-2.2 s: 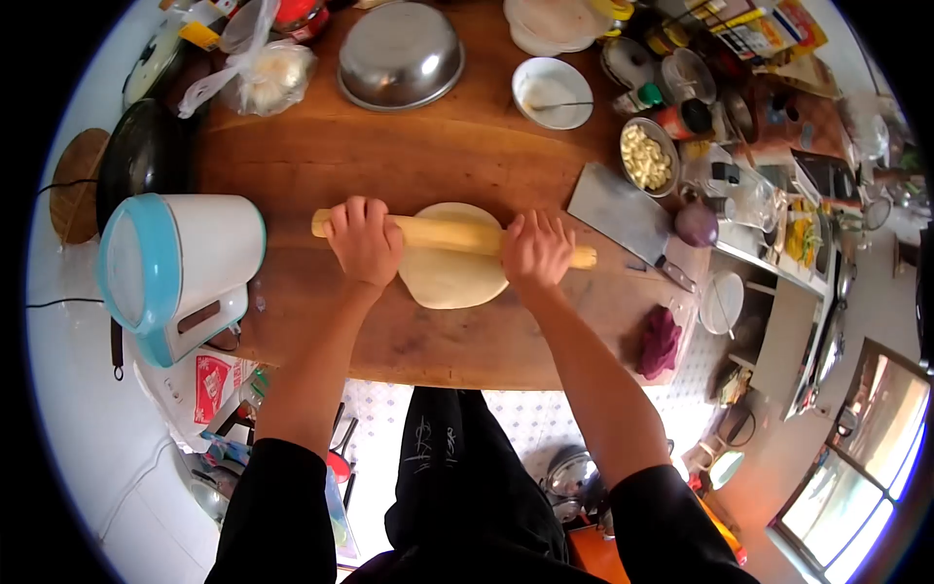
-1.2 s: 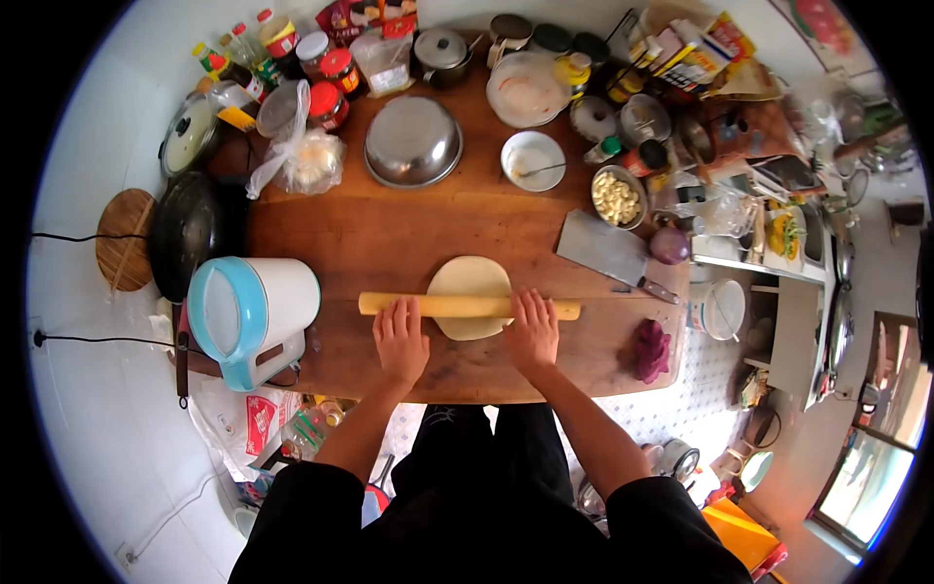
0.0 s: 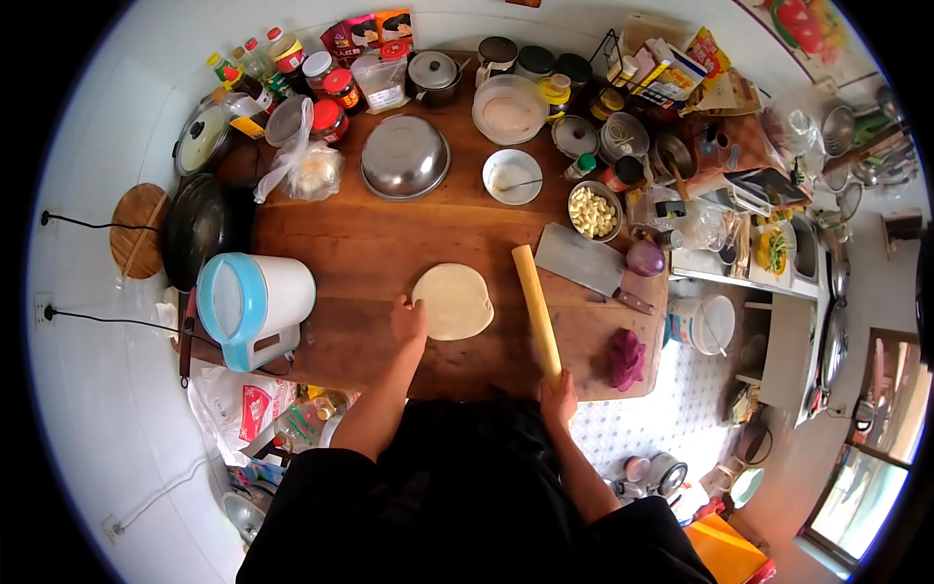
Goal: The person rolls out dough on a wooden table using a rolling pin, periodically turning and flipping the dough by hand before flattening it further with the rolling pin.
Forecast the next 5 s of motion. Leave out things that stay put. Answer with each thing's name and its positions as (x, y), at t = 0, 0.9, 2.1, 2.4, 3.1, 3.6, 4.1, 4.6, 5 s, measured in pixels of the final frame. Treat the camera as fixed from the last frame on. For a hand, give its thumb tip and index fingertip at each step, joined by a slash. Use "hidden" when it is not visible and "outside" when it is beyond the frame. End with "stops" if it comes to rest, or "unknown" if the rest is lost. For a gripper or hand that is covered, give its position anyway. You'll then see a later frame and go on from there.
wooden rolling pin: (540, 321) (533, 337) (469, 345) (445, 340) (443, 323) (440, 332) (440, 324) (438, 314) (442, 307)
left hand: (420, 299)/(408, 291) (443, 289)/(431, 285) (391, 332)/(388, 324) (390, 316)/(386, 302) (387, 289)/(384, 298) (396, 321)/(391, 305) (398, 309)/(395, 286) (394, 286)/(392, 277) (383, 271)/(380, 274)
right hand: (542, 376)/(559, 368) (534, 392)/(555, 382) (508, 373)/(516, 351) (490, 346)/(486, 321) (486, 310)/(506, 284) (501, 326)/(516, 301) (500, 317)/(513, 293) (497, 295)/(509, 271) (509, 290)/(521, 268)

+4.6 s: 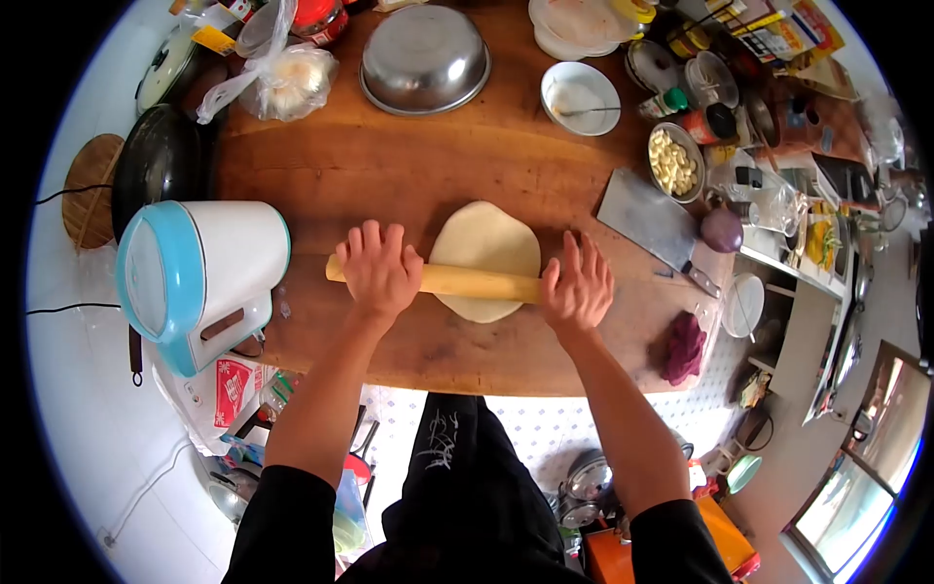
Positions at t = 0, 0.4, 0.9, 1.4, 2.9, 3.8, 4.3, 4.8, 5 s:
wooden rolling pin: (466, 282) (474, 274) (472, 264) (482, 249) (483, 230) (482, 248) (498, 233) (507, 221) (507, 231)
left hand: (402, 238)/(399, 226) (386, 216)/(381, 221) (405, 214)/(401, 213) (410, 152)/(400, 167) (405, 166)/(397, 175) (449, 163)/(446, 157) (481, 149)/(466, 153) (483, 128)/(462, 140) (490, 120)/(466, 139)
right hand: (550, 258)/(569, 226) (570, 253)/(591, 224) (563, 255)/(581, 225) (579, 186)/(592, 191) (583, 184)/(590, 191) (522, 323)/(549, 298) (576, 283)/(587, 284) (599, 251)/(606, 256) (597, 255)/(602, 260)

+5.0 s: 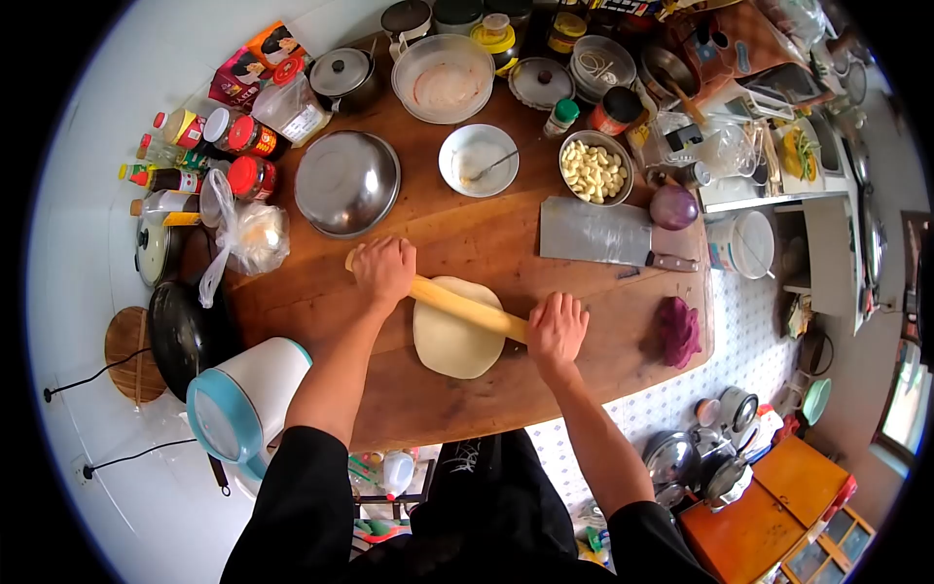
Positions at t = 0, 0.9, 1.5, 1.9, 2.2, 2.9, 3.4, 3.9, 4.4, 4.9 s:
wooden rolling pin: (460, 305) (450, 324) (444, 344) (440, 338) (437, 334) (429, 306) (430, 302) (446, 344) (436, 323) (467, 367)
left hand: (409, 223)/(402, 241) (394, 300)/(389, 288) (385, 353)/(383, 354) (377, 340)/(375, 348) (367, 343)/(370, 350) (340, 294)/(349, 308) (327, 280)/(336, 292) (362, 334)/(362, 338) (349, 318)/(348, 325) (409, 389)/(395, 372)
right hand: (547, 290)/(554, 293) (522, 332)/(531, 314) (486, 296)/(494, 277) (488, 284)/(497, 274) (485, 270)/(494, 266) (475, 226)/(487, 235) (479, 222)/(489, 228) (503, 289)/(517, 277) (490, 262)/(503, 254) (537, 352)/(522, 333)

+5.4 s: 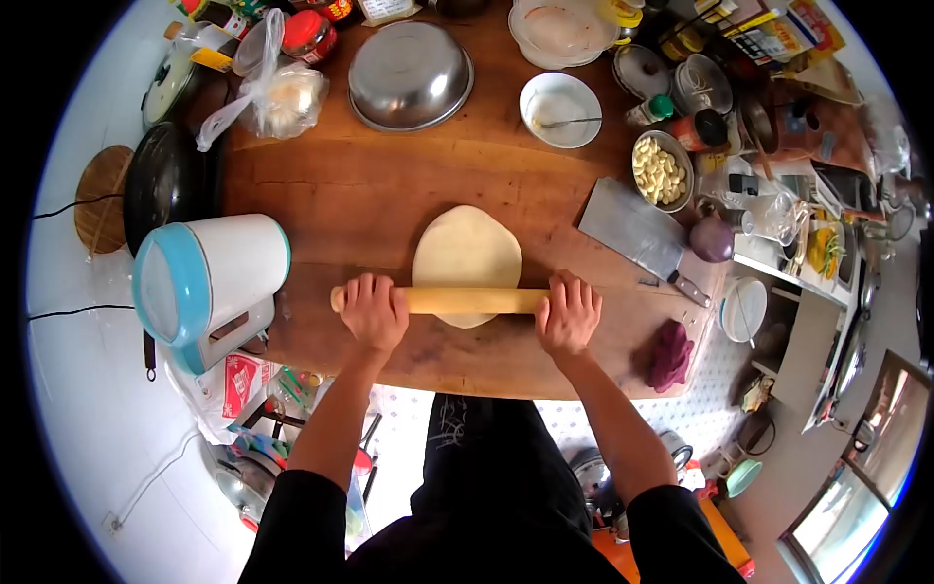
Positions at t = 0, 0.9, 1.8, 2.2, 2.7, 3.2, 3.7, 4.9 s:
wooden rolling pin: (464, 301) (542, 378) (572, 350) (570, 349) (585, 345) (559, 343) (547, 342) (480, 277)
flat round of pale dough: (467, 266) (464, 269) (473, 289) (401, 292) (451, 299) (462, 288) (471, 301) (479, 301)
left hand: (396, 276)/(391, 276) (427, 222)/(417, 193) (464, 272)/(459, 254) (406, 285)/(393, 262) (455, 304)/(451, 300) (424, 266)/(417, 266) (444, 318)/(455, 320) (418, 225)/(410, 239)
right hand: (541, 290)/(552, 273) (584, 450)/(593, 437) (597, 439)/(605, 427) (573, 440)/(589, 428) (558, 435)/(582, 428) (553, 424)/(579, 418) (561, 423)/(581, 417) (574, 230)/(577, 239)

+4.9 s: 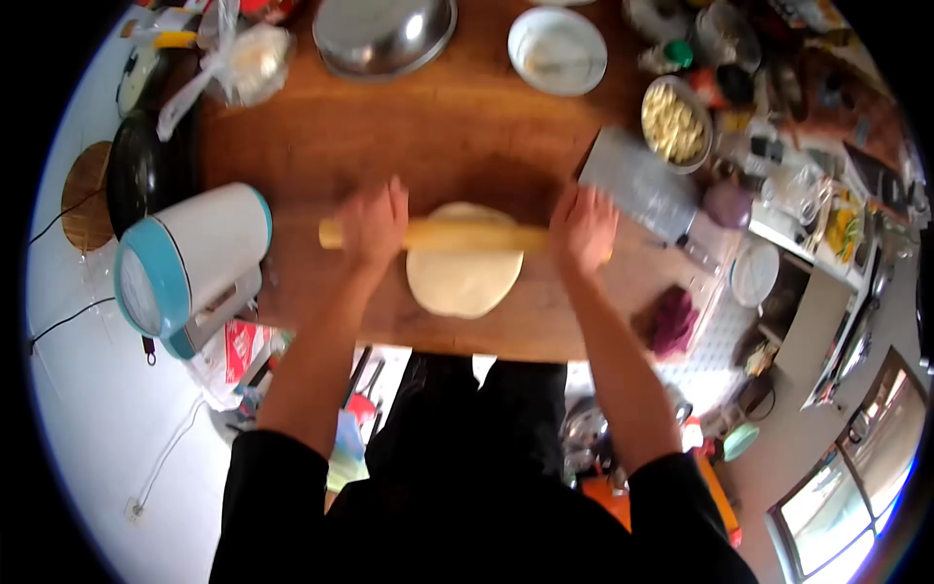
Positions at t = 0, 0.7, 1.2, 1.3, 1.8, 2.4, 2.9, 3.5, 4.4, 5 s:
wooden rolling pin: (466, 235) (465, 230) (466, 247) (464, 242) (458, 253) (462, 220) (462, 237) (471, 205) (463, 208) (463, 226)
left hand: (396, 180)/(388, 195) (382, 169)/(380, 188) (380, 194)/(374, 206) (383, 186)/(376, 203) (388, 240)/(385, 232) (390, 184)/(385, 187) (383, 198)/(379, 202) (406, 134)/(395, 152) (402, 155)/(393, 167) (394, 191)/(386, 191)
right hand: (572, 183)/(576, 192) (563, 180)/(568, 195) (562, 198)/(562, 217) (554, 193)/(557, 210) (549, 244)/(557, 223) (553, 198)/(559, 206) (556, 224)/(559, 232) (570, 188)/(567, 210) (556, 194)/(560, 205) (546, 224)/(555, 222)

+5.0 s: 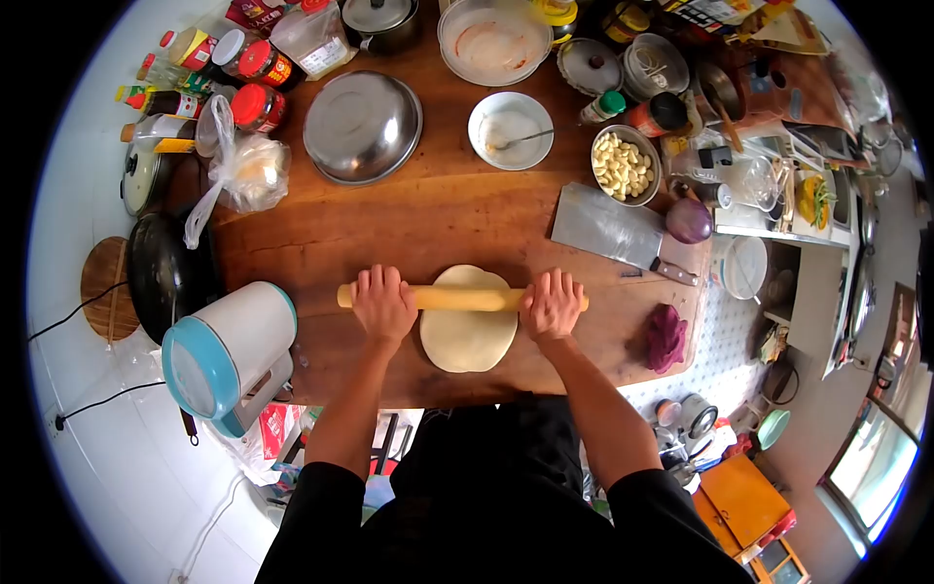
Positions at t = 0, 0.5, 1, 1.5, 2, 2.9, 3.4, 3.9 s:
wooden rolling pin: (463, 298) (461, 273) (461, 321) (459, 302) (459, 319) (459, 308) (458, 333) (460, 318)
left hand: (401, 277)/(394, 278) (406, 236)/(400, 245) (401, 306)/(396, 307) (401, 287)/(394, 290) (400, 301)/(394, 302) (400, 287)/(393, 294) (407, 320)/(401, 321) (404, 291)/(400, 302)
right hand: (531, 283)/(538, 279) (528, 249)/(534, 253) (533, 305)/(541, 304) (528, 280)/(534, 280) (533, 296)/(540, 296) (527, 296)/(533, 295) (528, 312)/(533, 313) (528, 284)/(532, 287)

